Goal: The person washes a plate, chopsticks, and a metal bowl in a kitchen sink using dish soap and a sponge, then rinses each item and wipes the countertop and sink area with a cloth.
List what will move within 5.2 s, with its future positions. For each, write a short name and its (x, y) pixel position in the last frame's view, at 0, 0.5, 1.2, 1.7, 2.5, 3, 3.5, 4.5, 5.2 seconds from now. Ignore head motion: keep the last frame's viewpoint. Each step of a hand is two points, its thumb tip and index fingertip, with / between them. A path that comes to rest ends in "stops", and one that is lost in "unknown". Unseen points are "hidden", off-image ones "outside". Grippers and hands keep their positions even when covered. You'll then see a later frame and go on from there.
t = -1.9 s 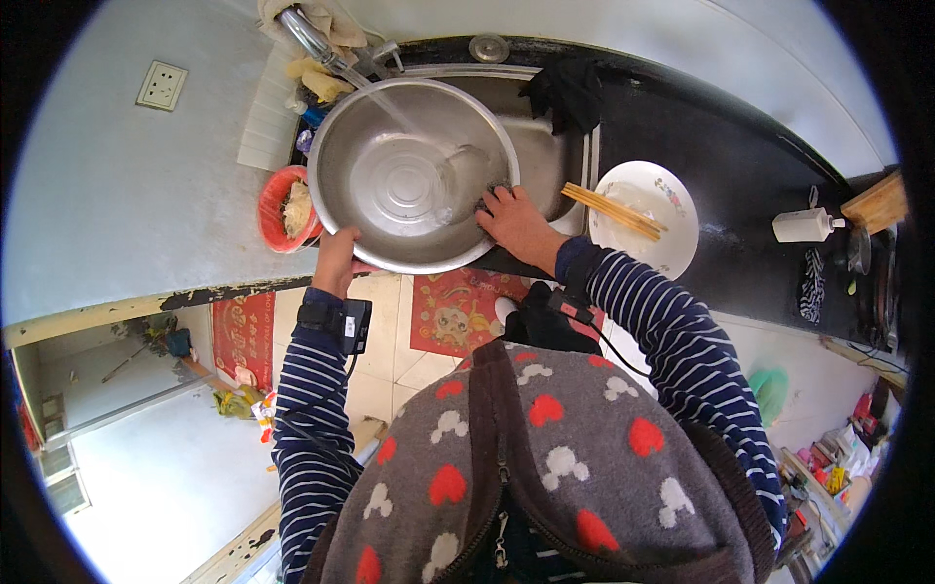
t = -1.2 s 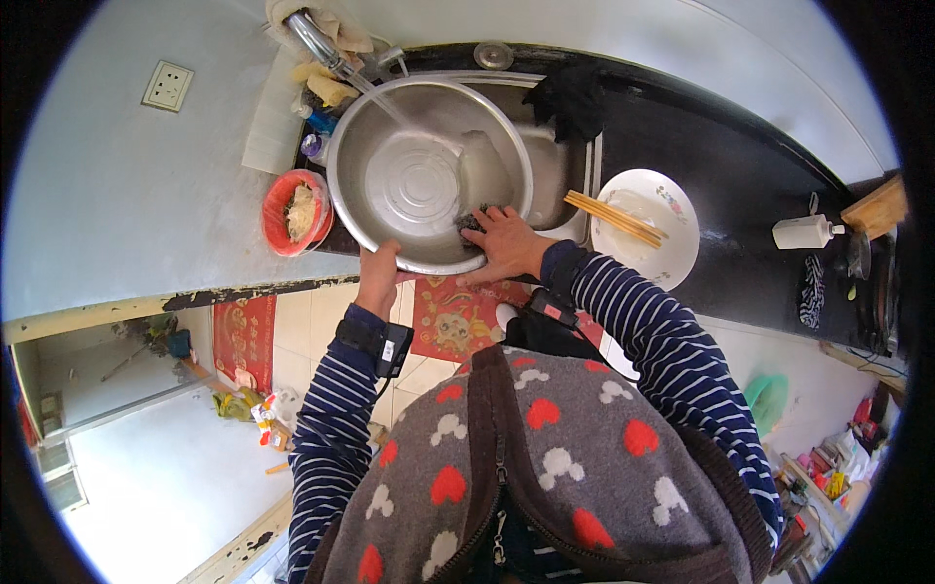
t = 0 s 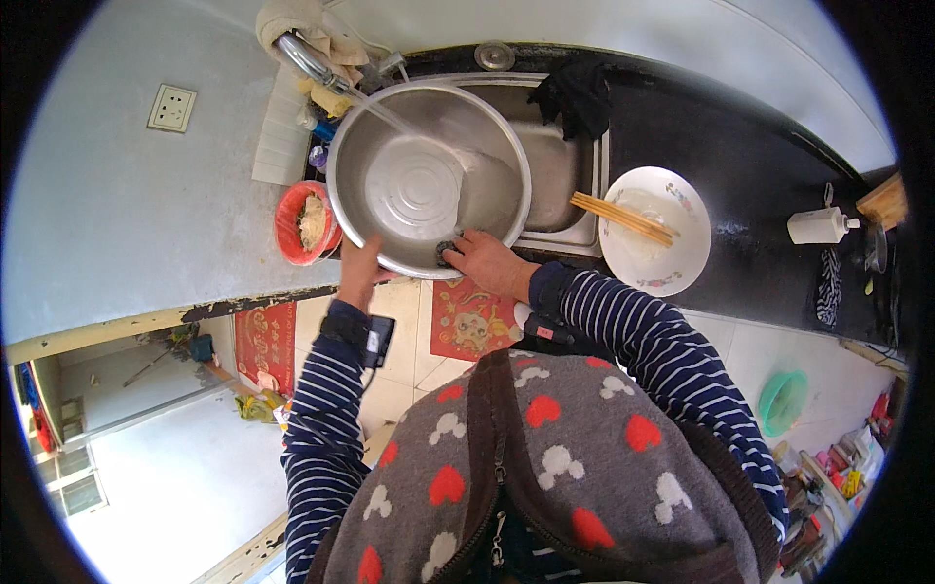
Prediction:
steel wool scrubber: (449, 251) (485, 213) (463, 244) (473, 238) (436, 251) (469, 236) (443, 238) (508, 219) (472, 241)
left hand: (384, 237)/(371, 214) (397, 248)/(391, 232) (394, 239)/(381, 219) (408, 248)/(416, 246) (383, 230)/(377, 209) (388, 236)/(368, 211) (440, 241)/(449, 240) (399, 248)/(393, 226) (407, 233)/(386, 208)
right hand: (463, 271)/(448, 255) (495, 271)/(479, 219) (480, 263)/(472, 253) (494, 265)/(488, 249) (459, 281)/(437, 252) (484, 257)/(466, 239) (462, 270)/(442, 244) (526, 251)/(505, 222) (488, 263)/(478, 249)

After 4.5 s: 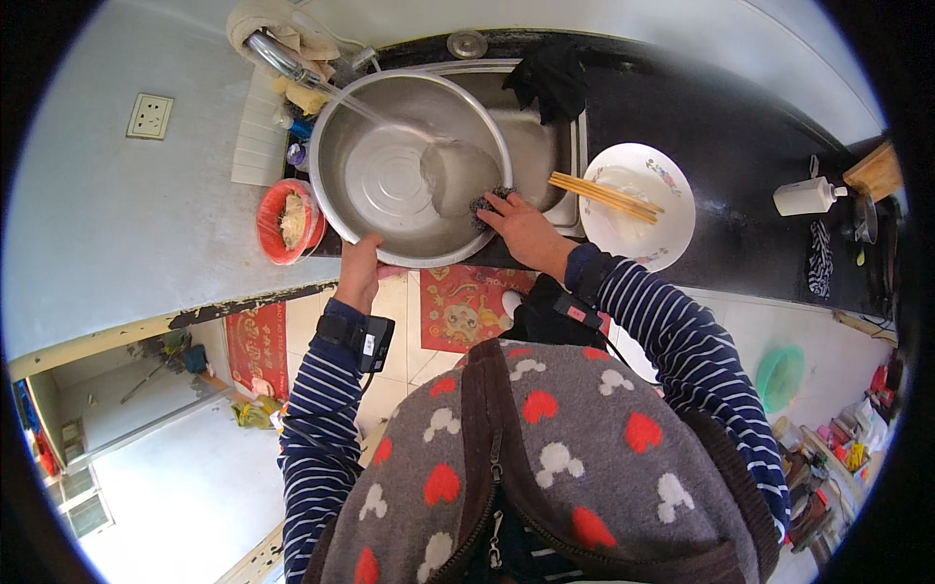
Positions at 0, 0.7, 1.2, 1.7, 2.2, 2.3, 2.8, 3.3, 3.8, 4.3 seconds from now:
large steel basin: (411, 168) (421, 164) (432, 163) (427, 167) (426, 171) (422, 173) (416, 172) (417, 174) (423, 174) (433, 172)
steel wool scrubber: (488, 204) (453, 228) (454, 223) (417, 154) (402, 142) (424, 146) (427, 177) (447, 120) (393, 86) (506, 189)
left hand: (380, 240)/(372, 219) (386, 224)/(365, 201) (409, 236)/(392, 217) (409, 244)/(395, 227) (412, 253)/(400, 239) (409, 252)/(396, 239) (412, 253)/(396, 236) (409, 252)/(396, 239) (411, 251)/(396, 233) (419, 252)/(398, 230)
right hand: (508, 235)/(484, 208) (470, 250)/(459, 237) (443, 258)/(448, 229) (400, 189)/(398, 182) (390, 171)/(394, 148) (409, 169)/(419, 150) (410, 201)/(408, 183) (465, 159)/(454, 144) (420, 112)/(402, 107) (518, 202)/(518, 196)

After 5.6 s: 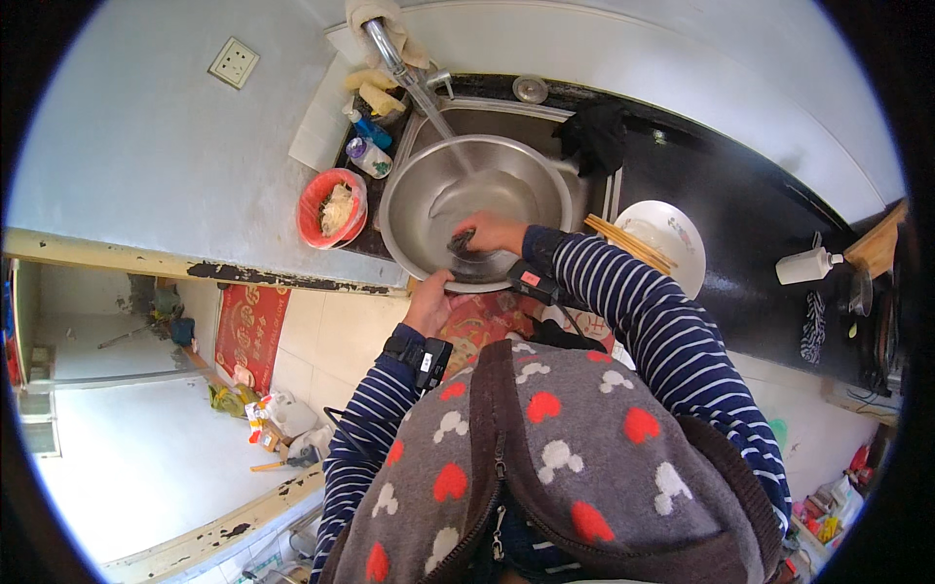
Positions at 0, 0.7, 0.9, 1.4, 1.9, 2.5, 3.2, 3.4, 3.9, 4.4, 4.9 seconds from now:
large steel basin: (475, 212) (477, 221) (479, 221) (447, 182) (417, 162) (382, 161) (333, 219) (325, 234) (412, 210) (707, 180) (729, 193)
steel wool scrubber: (465, 244) (445, 230) (478, 257) (507, 230) (531, 262) (530, 268) (543, 264) (547, 268) (562, 279) stops
left hand: (450, 270)/(459, 269) (452, 286)/(460, 286) (446, 282)/(454, 283) (407, 216)/(394, 188) (373, 179)/(342, 140) (333, 175)/(298, 134) (295, 316)/(289, 299) (290, 338)/(285, 319) (336, 335)/(338, 297) (653, 241)/(658, 224) (705, 228)/(704, 226)
right hand: (469, 244)/(454, 239) (469, 251)/(447, 236) (501, 269)/(473, 258) (516, 245)/(513, 230) (539, 274)/(539, 262) (543, 274)/(538, 265) (551, 284)/(546, 273) (553, 295)/(544, 278) (611, 310)/(608, 296) (743, 327)/(744, 317) (763, 340)/(764, 333)

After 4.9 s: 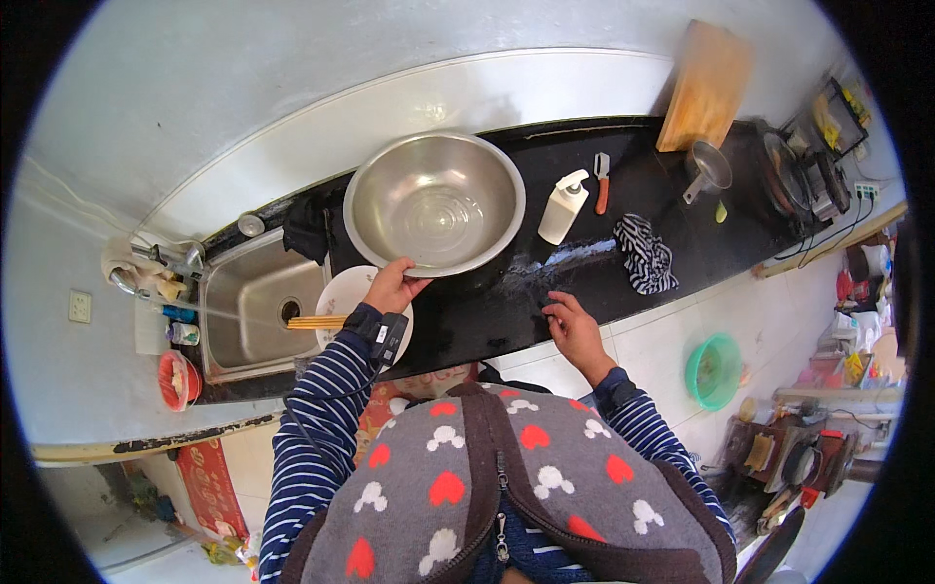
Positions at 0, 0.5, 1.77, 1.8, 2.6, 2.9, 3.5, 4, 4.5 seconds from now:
large steel basin: (434, 204) (426, 208) (214, 256) (221, 252) (436, 219) (441, 217) (423, 224) stops
white floral plate: (355, 310) (355, 310) (355, 310) (355, 310) (355, 310) (355, 310) (355, 310) (353, 335) (338, 261)
bunch of wooden chopsticks: (324, 321) (324, 321) (324, 321) (324, 321) (324, 321) (324, 321) (324, 321) (335, 334) (314, 260)
left hand: (412, 259)/(418, 255) (410, 274)/(410, 260) (192, 327)/(178, 302) (199, 324)/(189, 302) (405, 269)/(410, 261) (411, 264)/(414, 263) (317, 367)/(318, 369) (349, 374)/(351, 359) (322, 308)/(327, 292)
right hand: (552, 320)/(548, 313) (545, 303)/(538, 296) (468, 335)/(460, 326) (470, 335)/(462, 325) (508, 272)/(497, 271) (504, 266)/(497, 269) (506, 288)/(498, 292) (485, 282)/(474, 302) (428, 300)/(420, 321)

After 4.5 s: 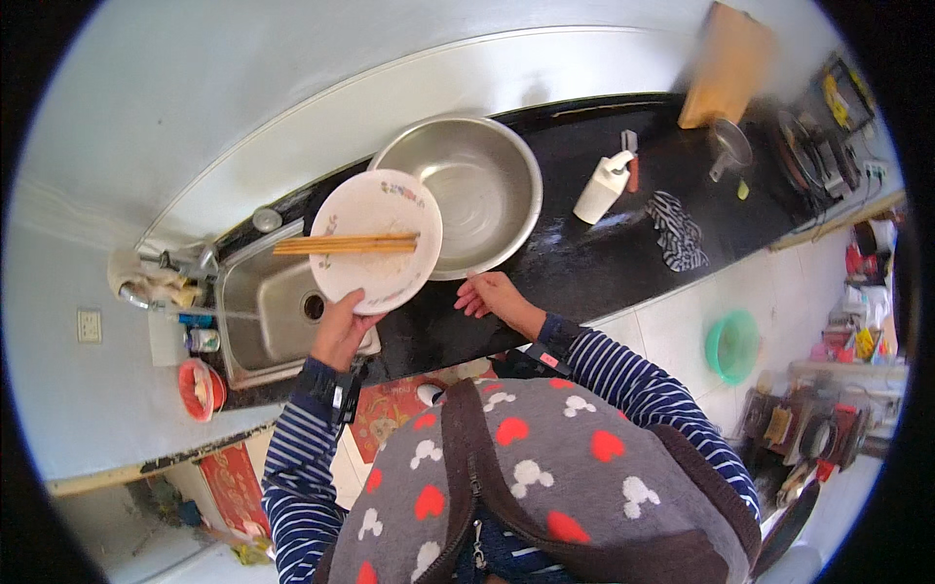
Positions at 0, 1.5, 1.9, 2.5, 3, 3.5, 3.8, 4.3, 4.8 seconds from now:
white floral plate: (375, 241) (451, 179) stops
bunch of wooden chopsticks: (346, 244) (426, 183) stops
black and white striped cloth: (676, 231) (606, 267) (600, 292) (654, 228) (665, 232) stops
left hand: (360, 293)/(361, 277) (456, 289)/(459, 277) (515, 317)/(514, 298) (610, 207)/(578, 170) (567, 297)/(561, 274) outside outside (245, 519)/(245, 509) (154, 372)/(170, 378)
right hand: (468, 273)/(461, 295) (596, 294)/(601, 266) (601, 319)/(602, 290) (653, 250)/(659, 224) (637, 238)/(639, 204) (571, 300)/(560, 292) (497, 359)/(484, 354) (423, 342)/(414, 338) (418, 325)/(412, 321)

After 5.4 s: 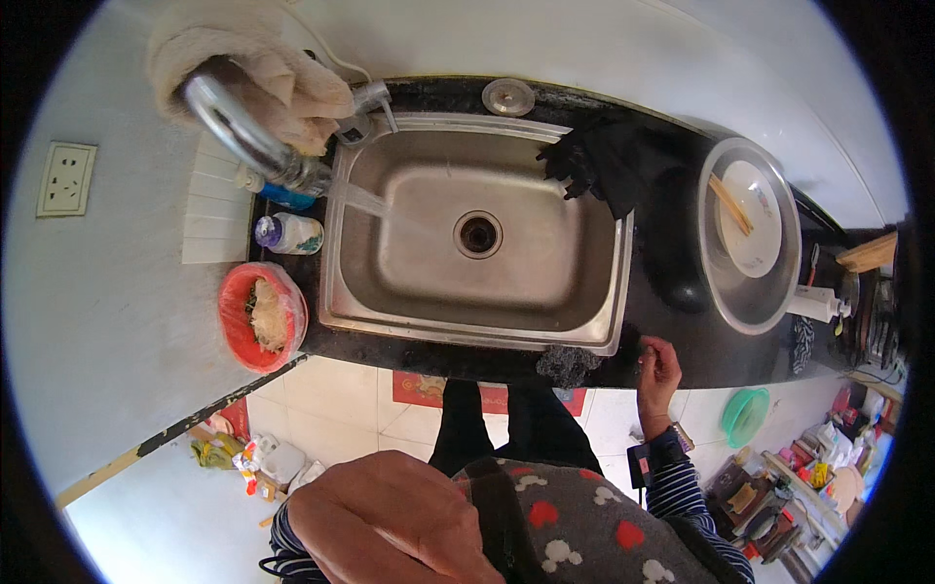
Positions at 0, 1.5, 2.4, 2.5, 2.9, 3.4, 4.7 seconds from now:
steel wool scrubber: (567, 365) (565, 239) (511, 238) (534, 219) (660, 269) (699, 314) (699, 314)
black cloth: (595, 164) (595, 164) (595, 164) (595, 164) (595, 164) (595, 164) (637, 162)
left hand: outside (366, 400)/(368, 389) (422, 474)/(424, 468) (416, 458)/(420, 453) (402, 411)/(407, 404) (402, 402)/(406, 397) (385, 437)/(388, 429)
right hand: (647, 351)/(644, 340) (585, 241)/(579, 211) (516, 221)/(520, 222) (533, 206)/(535, 204) (665, 292)/(665, 261) (624, 248)/(621, 214) (630, 174)/(668, 163)

